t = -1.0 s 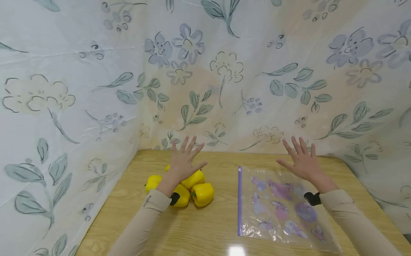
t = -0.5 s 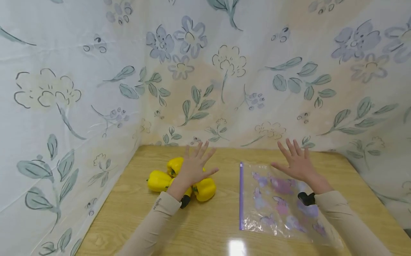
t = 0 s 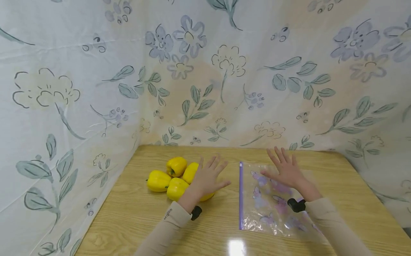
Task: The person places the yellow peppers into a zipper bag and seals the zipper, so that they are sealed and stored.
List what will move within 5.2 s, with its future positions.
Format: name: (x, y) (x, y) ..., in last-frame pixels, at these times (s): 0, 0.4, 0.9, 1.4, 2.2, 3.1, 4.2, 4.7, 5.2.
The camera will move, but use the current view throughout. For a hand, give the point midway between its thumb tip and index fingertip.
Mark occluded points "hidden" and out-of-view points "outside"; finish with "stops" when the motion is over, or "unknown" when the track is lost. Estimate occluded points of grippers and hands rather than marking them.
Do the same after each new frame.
left hand: (230, 172) (241, 183) (246, 189) (243, 193) (242, 194) (242, 196) (245, 197) stops
right hand: (268, 162) (262, 169) (257, 178) (253, 184) (247, 189) (246, 192) (243, 189) stops

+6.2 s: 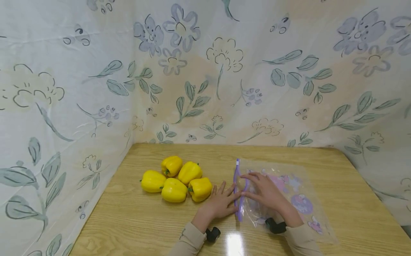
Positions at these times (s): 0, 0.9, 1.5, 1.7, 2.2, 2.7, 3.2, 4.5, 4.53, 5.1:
right hand: (243, 186) (248, 181) stops

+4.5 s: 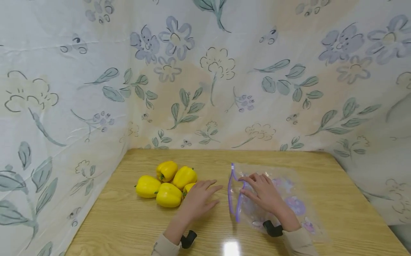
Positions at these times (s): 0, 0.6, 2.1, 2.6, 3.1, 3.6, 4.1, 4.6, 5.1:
yellow bell pepper: (191, 191) (191, 191) (201, 194) (209, 194) (218, 194) (227, 199) (234, 201) (239, 204) (241, 207)
left hand: (222, 194) (204, 194) (202, 195) (210, 195) (219, 195) (228, 199) (234, 200) (239, 203) (239, 202)

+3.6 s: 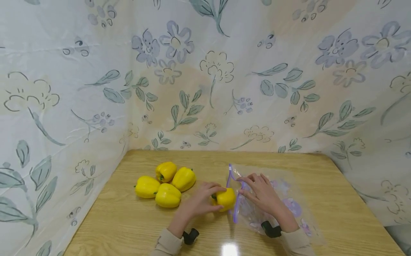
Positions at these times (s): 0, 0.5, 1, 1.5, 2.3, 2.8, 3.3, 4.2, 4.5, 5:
yellow bell pepper: (225, 199) (231, 202) (236, 205) (238, 208) (240, 208) (246, 210) (252, 211) stops
left hand: (226, 200) (232, 201) (236, 204) (236, 203) (234, 203) (237, 205) (240, 205) (239, 207) (233, 203) (222, 199)

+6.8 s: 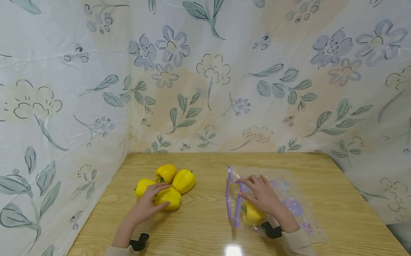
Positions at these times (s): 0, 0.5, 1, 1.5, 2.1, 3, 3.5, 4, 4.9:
yellow bell pepper: (168, 198) (168, 199) (172, 202) (181, 203) (194, 203) (214, 197) (223, 193) (229, 193) (236, 191)
left hand: (171, 196) (166, 198) (170, 201) (179, 202) (193, 201) (211, 196) (221, 192) (228, 192) (235, 190)

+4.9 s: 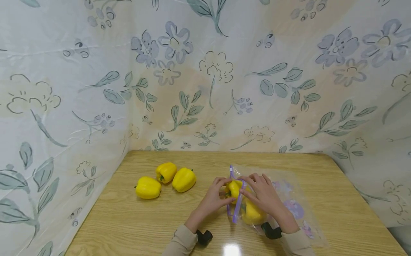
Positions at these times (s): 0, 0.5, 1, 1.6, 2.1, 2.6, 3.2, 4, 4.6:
yellow bell pepper: (236, 191) (236, 191) (239, 192) (241, 192) (244, 192) stops
left hand: (236, 190) (232, 190) (233, 192) (236, 194) (239, 197) (242, 198) (234, 195) (218, 195) (203, 196)

